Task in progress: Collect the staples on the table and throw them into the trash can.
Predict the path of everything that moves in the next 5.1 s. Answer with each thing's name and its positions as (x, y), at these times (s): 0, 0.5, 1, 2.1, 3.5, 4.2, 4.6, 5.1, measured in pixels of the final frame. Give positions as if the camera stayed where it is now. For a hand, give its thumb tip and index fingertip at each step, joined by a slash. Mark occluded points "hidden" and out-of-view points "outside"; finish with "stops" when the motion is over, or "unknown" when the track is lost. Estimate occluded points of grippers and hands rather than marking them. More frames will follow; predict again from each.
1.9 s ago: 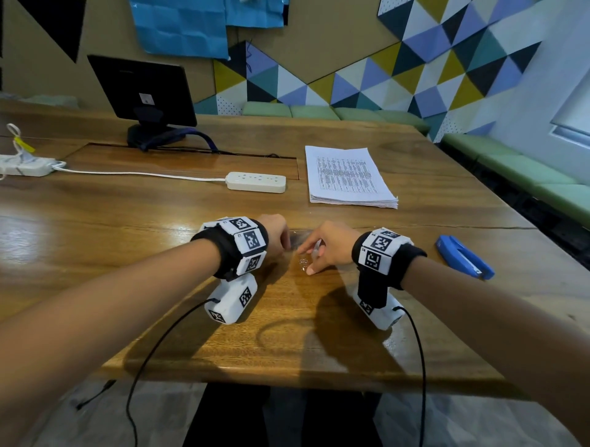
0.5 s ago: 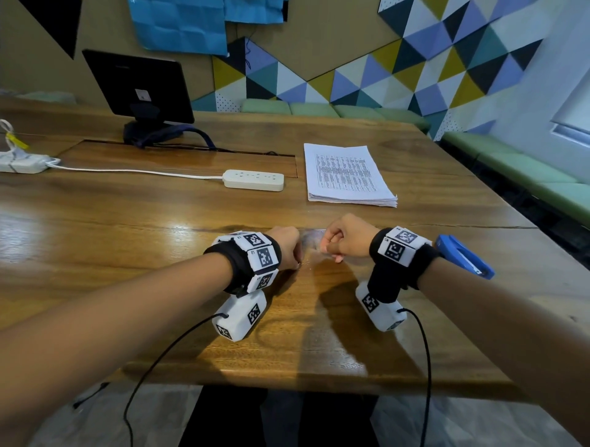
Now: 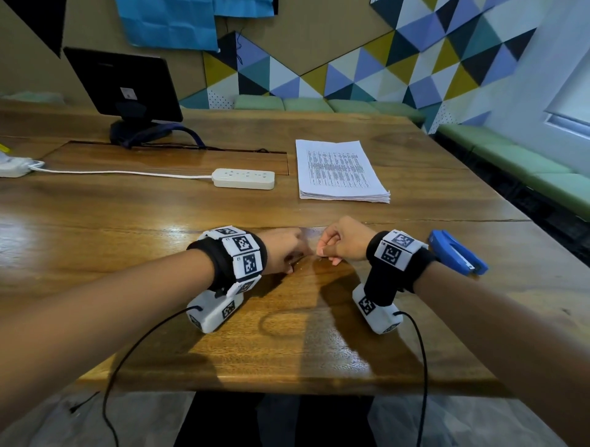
left hand: (292, 269)/(312, 249) (299, 262)/(305, 255) (302, 255)/(307, 255) (305, 262)/(302, 256) (548, 415)/(555, 419) outside outside outside
right hand: (318, 252)/(319, 254) (317, 249)/(318, 250) (322, 248)/(322, 248) (339, 270)/(334, 264) (535, 431)/(542, 436) outside outside outside

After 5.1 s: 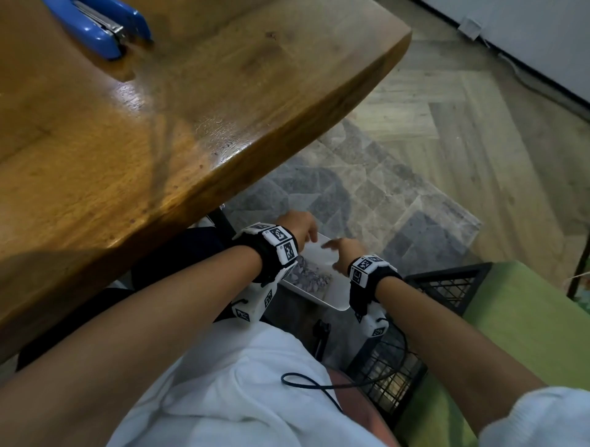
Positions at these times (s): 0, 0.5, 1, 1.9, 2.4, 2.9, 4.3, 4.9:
left hand: (303, 242)/(312, 236) (301, 241)/(315, 220) (221, 147)/(253, 120) outside outside outside outside outside
right hand: (337, 264)/(325, 252) (329, 261)/(318, 245) (278, 199)/(265, 192) outside outside outside outside outside

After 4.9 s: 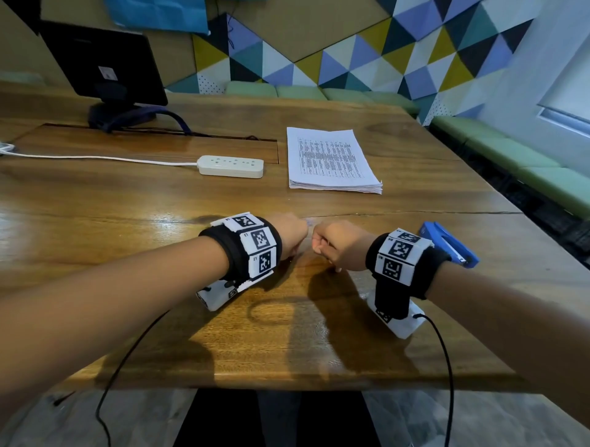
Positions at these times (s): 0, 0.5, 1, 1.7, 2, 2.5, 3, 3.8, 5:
left hand: (295, 246)/(295, 247) (287, 245)/(285, 253) (297, 250)/(293, 253) (295, 249)/(295, 249) (293, 249)/(291, 253) (295, 246)/(292, 251) (290, 246)/(287, 251) (294, 251)/(291, 252) (283, 238)/(282, 247)
right hand: (322, 245)/(320, 254) (332, 246)/(329, 253) (335, 250)/(332, 257) (333, 248)/(329, 256) (325, 262)/(320, 270) (321, 261)/(322, 263) (330, 274)/(327, 275) (318, 281)/(318, 277) (340, 265)/(345, 276)

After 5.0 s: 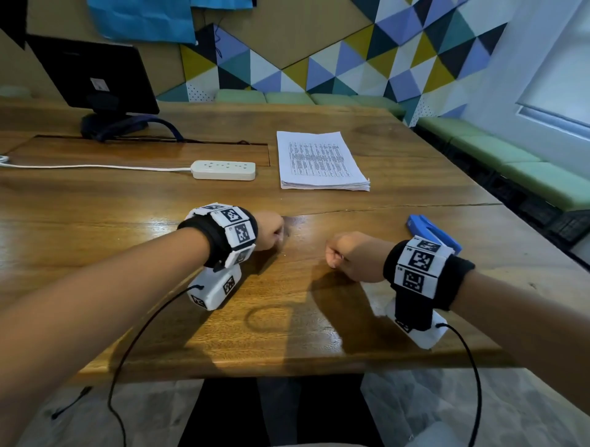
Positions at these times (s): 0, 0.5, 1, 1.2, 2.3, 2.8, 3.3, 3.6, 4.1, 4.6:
left hand: (278, 235)/(277, 244) (287, 248)/(284, 247) (279, 257)/(288, 245) (283, 245)/(277, 250) (571, 418)/(556, 416) outside outside outside (538, 446)/(547, 435) (536, 320)/(544, 316)
right hand: (333, 257)/(337, 266) (339, 259)/(337, 270) (329, 257)/(331, 266) (343, 259)/(340, 269) outside outside outside outside outside (560, 370)/(539, 359)

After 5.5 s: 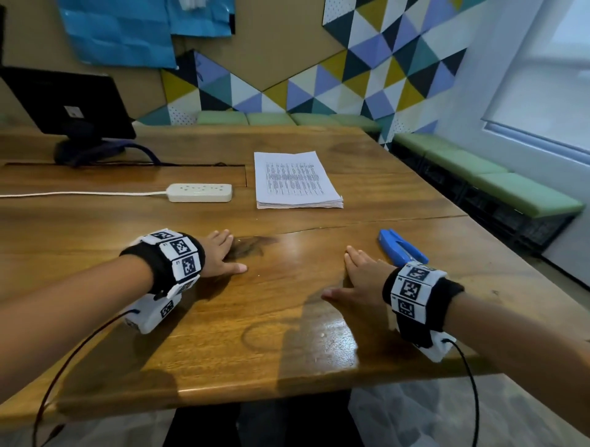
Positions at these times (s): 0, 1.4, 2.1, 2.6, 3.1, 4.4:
left hand: (246, 267)/(229, 233) (177, 280)/(154, 246) (214, 333)/(208, 274) (149, 258)/(121, 223) (220, 332)/(227, 263) (214, 274)/(220, 275)
right hand: (323, 294)/(344, 251) (287, 302)/(290, 254) (228, 336)/(234, 272) (255, 313)/(264, 258) (243, 324)/(244, 265) (232, 289)/(227, 280)

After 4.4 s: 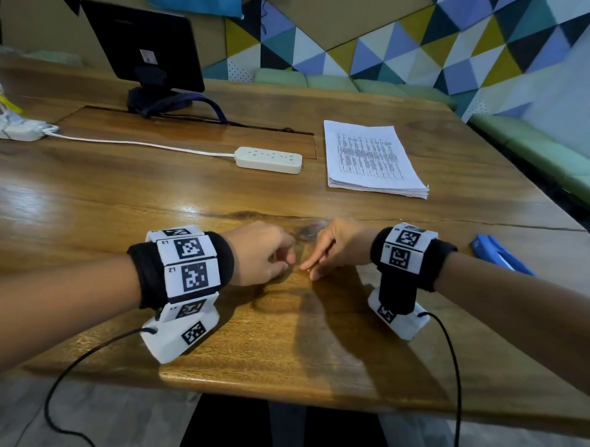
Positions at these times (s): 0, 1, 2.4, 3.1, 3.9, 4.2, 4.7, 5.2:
left hand: (292, 260)/(295, 260) (289, 263)/(290, 263) (299, 265)/(301, 256) (301, 266)/(297, 263) (308, 275)/(318, 262) (315, 271)/(322, 264) (316, 262)/(317, 265) (317, 250)/(313, 250)
right hand: (307, 278)/(300, 266) (316, 266)/(309, 264) (308, 269)/(308, 270) (345, 253)/(343, 263) (348, 256)/(343, 262) (348, 255)/(343, 262) (347, 256)/(342, 262) (364, 265)/(356, 274)

